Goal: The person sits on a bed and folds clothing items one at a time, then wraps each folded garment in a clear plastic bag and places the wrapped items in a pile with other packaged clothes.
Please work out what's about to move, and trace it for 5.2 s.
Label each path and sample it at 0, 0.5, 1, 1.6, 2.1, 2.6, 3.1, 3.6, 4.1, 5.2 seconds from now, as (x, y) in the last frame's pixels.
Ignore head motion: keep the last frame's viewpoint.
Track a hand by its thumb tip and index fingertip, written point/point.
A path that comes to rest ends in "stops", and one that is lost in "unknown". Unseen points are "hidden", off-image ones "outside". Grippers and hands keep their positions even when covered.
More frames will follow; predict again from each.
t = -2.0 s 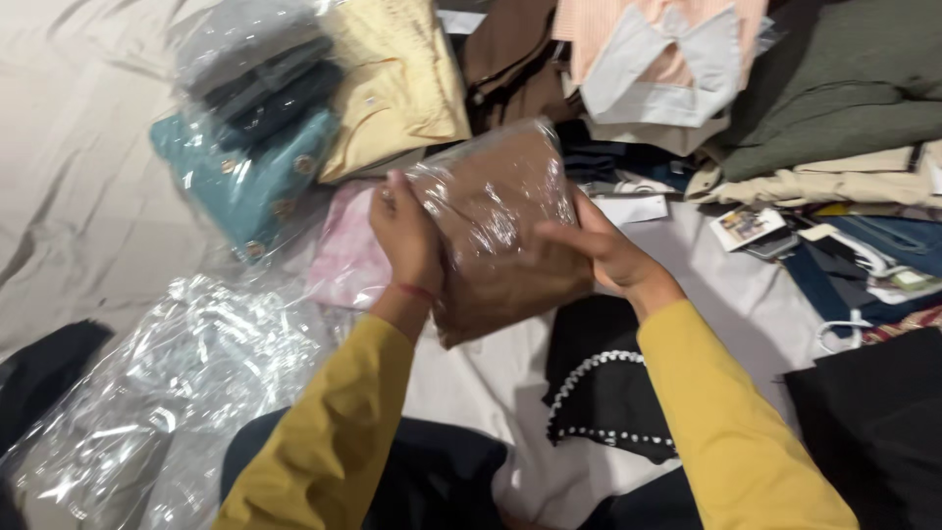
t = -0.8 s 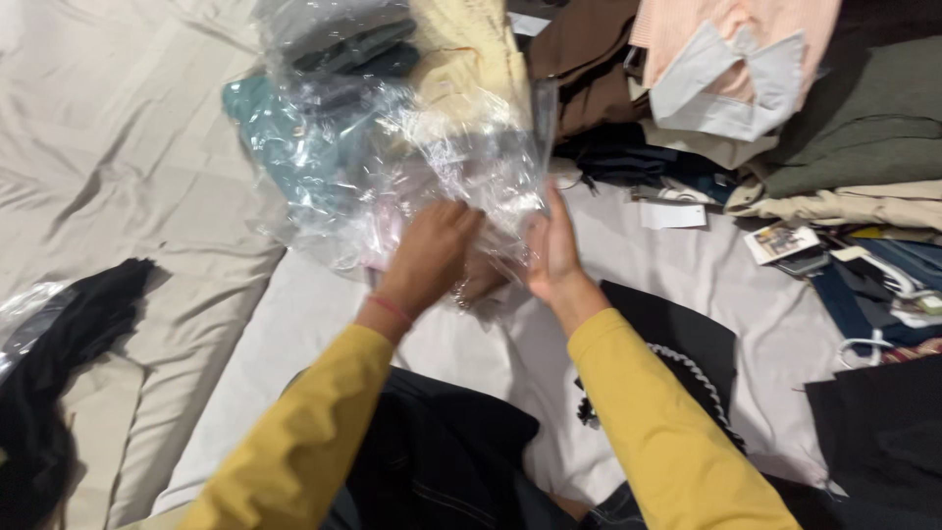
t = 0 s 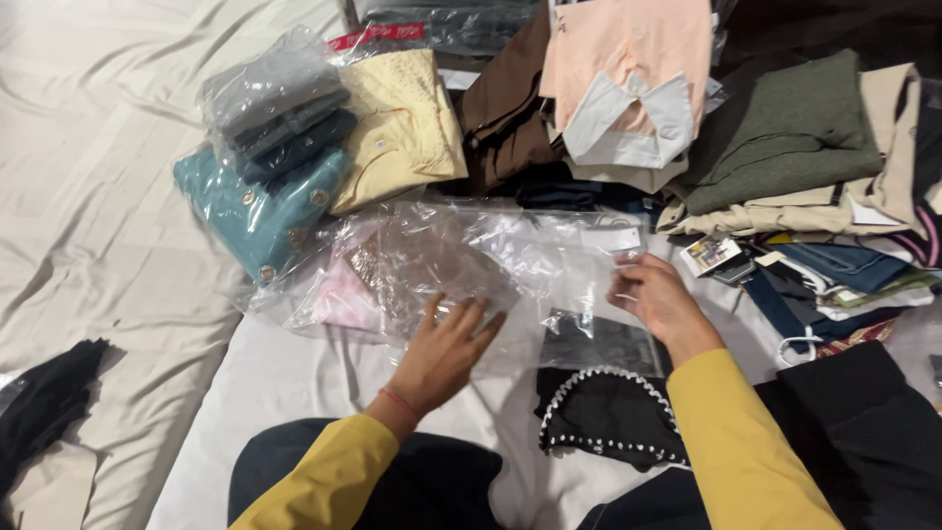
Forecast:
peach striped top with white collar: (629, 81) (629, 81) (629, 81) (629, 81) (629, 81) (636, 66) (641, 63) (635, 271) (647, 301) (563, 249)
clear plastic bag: (493, 287) (497, 302) (459, 314) (495, 296) (491, 308) stops
left hand: (467, 344)/(501, 309) (409, 299)/(446, 280) (389, 232)/(383, 234) (426, 234)/(432, 216) (423, 187)/(427, 202) (565, 84)/(545, 94) (571, 101)/(546, 113) (578, 304)/(588, 312) (603, 311)/(567, 273) (440, 216)/(461, 215)
right hand: (628, 272)/(620, 264) (679, 304)/(681, 297) (548, 323)/(545, 318) (569, 213)/(582, 215) (584, 198)/(577, 219) (657, 88)/(700, 77) (671, 73)/(690, 43) (657, 330)/(648, 331) (666, 331)/(658, 317) (707, 219)/(718, 212)

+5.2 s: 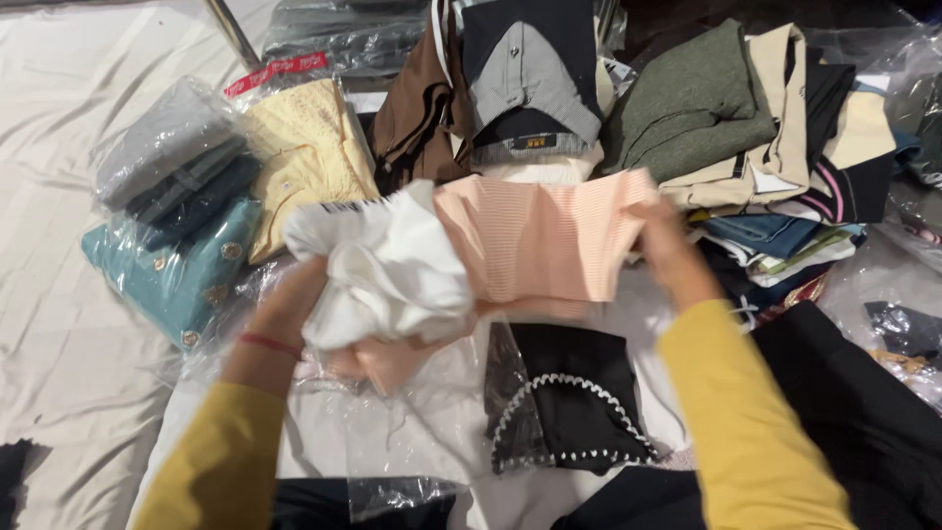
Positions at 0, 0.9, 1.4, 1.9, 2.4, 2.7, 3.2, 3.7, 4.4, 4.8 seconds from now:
peach striped top with white collar: (471, 265) (479, 348) (491, 340) (427, 343) (462, 310) (514, 307) (558, 303) (604, 328) (581, 377) (561, 378)
clear plastic bag: (427, 405) (427, 405) (427, 405) (427, 405) (427, 405) (427, 405) (427, 405) (487, 327) (453, 339) (446, 329)
left hand: (347, 250)/(374, 243) (359, 331)/(368, 322) (366, 328)/(378, 320) (342, 290)/(388, 303) (411, 285)/(433, 283) (462, 332)/(474, 316) (565, 397)/(569, 346) (465, 376)/(423, 335) (455, 426)/(470, 374) (465, 426)/(481, 401)
right hand: (624, 205)/(635, 195) (582, 296)/(580, 283) (616, 293)/(612, 295) (454, 317)/(459, 287) (478, 360)/(411, 390) (561, 324)/(544, 319) (557, 324)/(559, 310) (617, 353)/(617, 318) (610, 407)/(602, 360) (589, 416)/(584, 371)

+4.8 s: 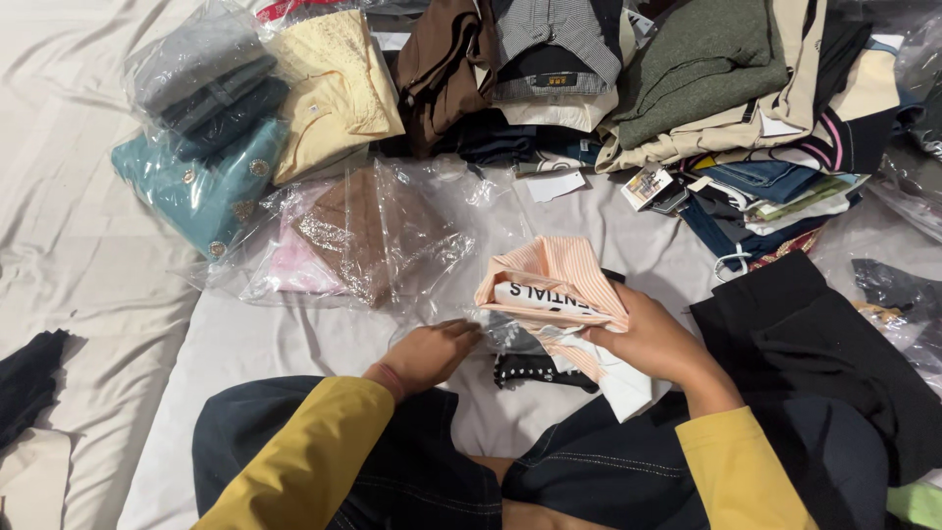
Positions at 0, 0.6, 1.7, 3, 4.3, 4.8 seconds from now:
peach striped top with white collar: (562, 302) (587, 289) (648, 266) (600, 253) (566, 274) (553, 234)
clear plastic bag: (456, 258) (474, 263) (502, 253) (492, 259) (499, 227) (548, 199)
left hand: (467, 350)/(484, 329) (516, 349)/(522, 315) (454, 254)/(398, 241) (438, 250)/(422, 244) (548, 271)/(561, 236) (615, 310)/(638, 270)
right hand: (585, 335)/(583, 299) (610, 326)/(610, 286) (661, 291)/(673, 253) (611, 268)/(591, 269) (578, 299)/(578, 274) (575, 291)/(578, 269)

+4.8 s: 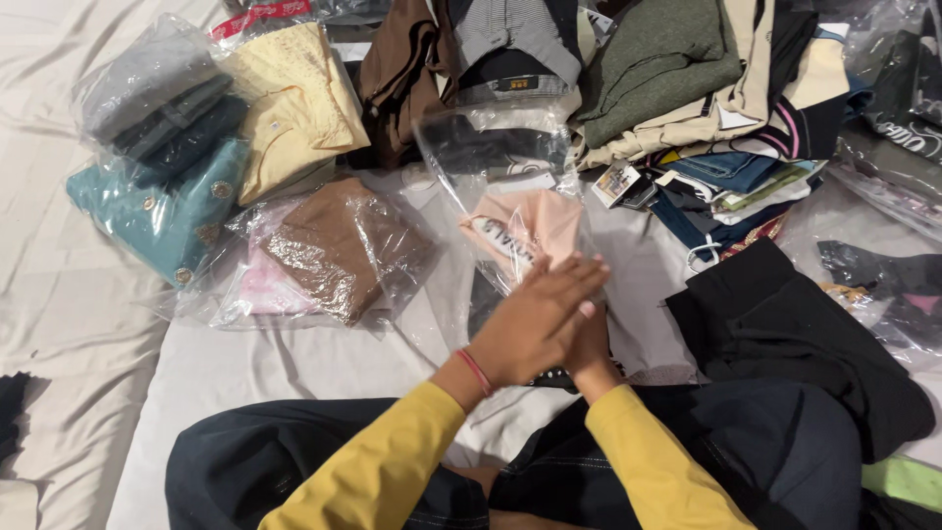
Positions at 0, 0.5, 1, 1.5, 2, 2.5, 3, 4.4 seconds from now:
peach striped top with white collar: (527, 236) (527, 241) (507, 294) (520, 290) (523, 298) (536, 303) (530, 309) (510, 294)
clear plastic bag: (508, 206) (530, 219) (519, 290) (525, 283) (523, 287) (534, 293) (531, 301) (510, 291)
left hand: (588, 310)/(608, 268) (502, 240)/(487, 214) (436, 270)/(459, 283) (434, 270)/(459, 278) (433, 270)/(454, 268) (432, 272)/(485, 275) (460, 278)/(477, 287) (451, 288)/(472, 300)
right hand: (552, 291)/(554, 269) (538, 268)/(534, 264) (528, 320)/(556, 257) (558, 328)/(545, 290) (509, 345)/(547, 273) (489, 352)/(481, 288) (485, 353)/(472, 309) (477, 352)/(487, 296)

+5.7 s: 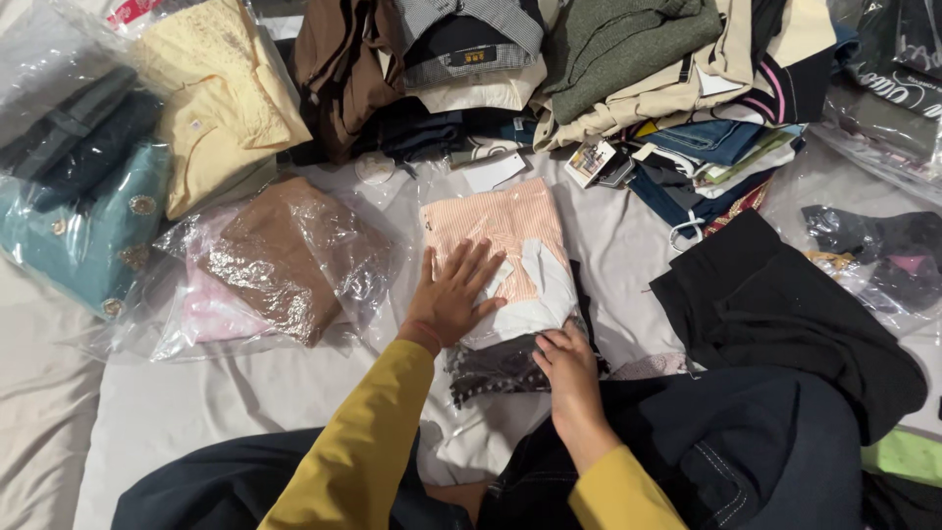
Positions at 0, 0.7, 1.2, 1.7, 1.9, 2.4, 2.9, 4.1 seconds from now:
peach striped top with white collar: (500, 258) (495, 254) (492, 254) (491, 259) (490, 258) (572, 255) (650, 248) (650, 248)
clear plastic bag: (500, 268) (495, 270) (492, 267) (491, 266) (490, 262) (571, 260) (659, 257) (659, 257)
olive green knit garment: (630, 44) (630, 44) (630, 44) (630, 44) (630, 44) (630, 44) (630, 44) (655, 150)
left hand: (503, 302)/(500, 253) (434, 373)/(458, 356) (444, 343)/(442, 342) (434, 295)/(433, 306) (437, 284)/(431, 293) (491, 279)/(495, 279) (697, 117)/(710, 66) (683, 205)/(662, 164)
right hand: (552, 349)/(564, 321) (591, 372)/(560, 334) (582, 310)/(588, 309) (571, 286)/(581, 296) (558, 278)/(573, 290) (638, 266)/(643, 269) (757, 159)/(746, 142) (673, 178)/(614, 164)

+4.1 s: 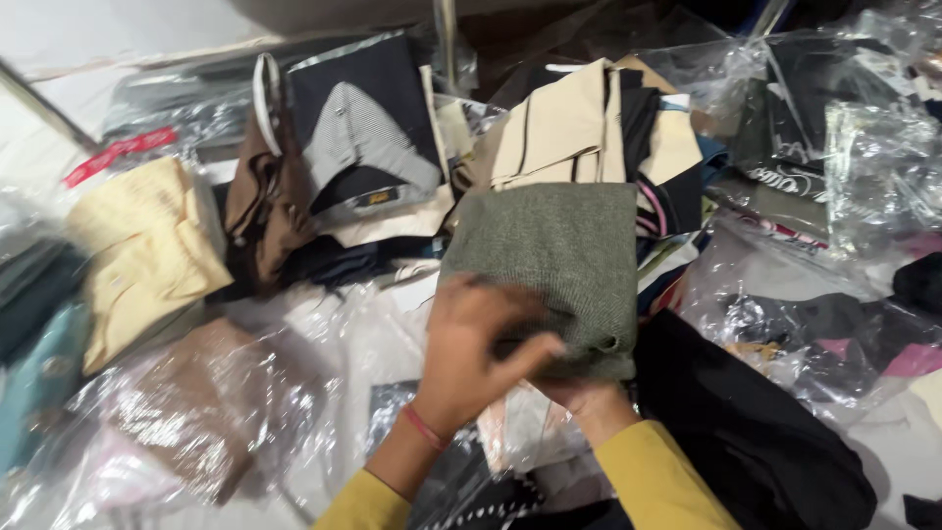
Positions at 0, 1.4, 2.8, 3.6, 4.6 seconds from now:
clear plastic bag: (390, 390) (400, 429) (425, 421) (431, 432) (407, 405)
olive green knit garment: (545, 277) (528, 405) (429, 385) (440, 395) (417, 365)
left hand: (558, 343)/(536, 302) (441, 519)/(457, 464) (344, 387)/(380, 392) (367, 386)/(390, 402) (304, 383)/(357, 349)
right hand: (576, 294)/(521, 283) (548, 442)/(540, 389) (402, 404)/(407, 359) (391, 433)/(427, 369) (415, 349)/(424, 317)

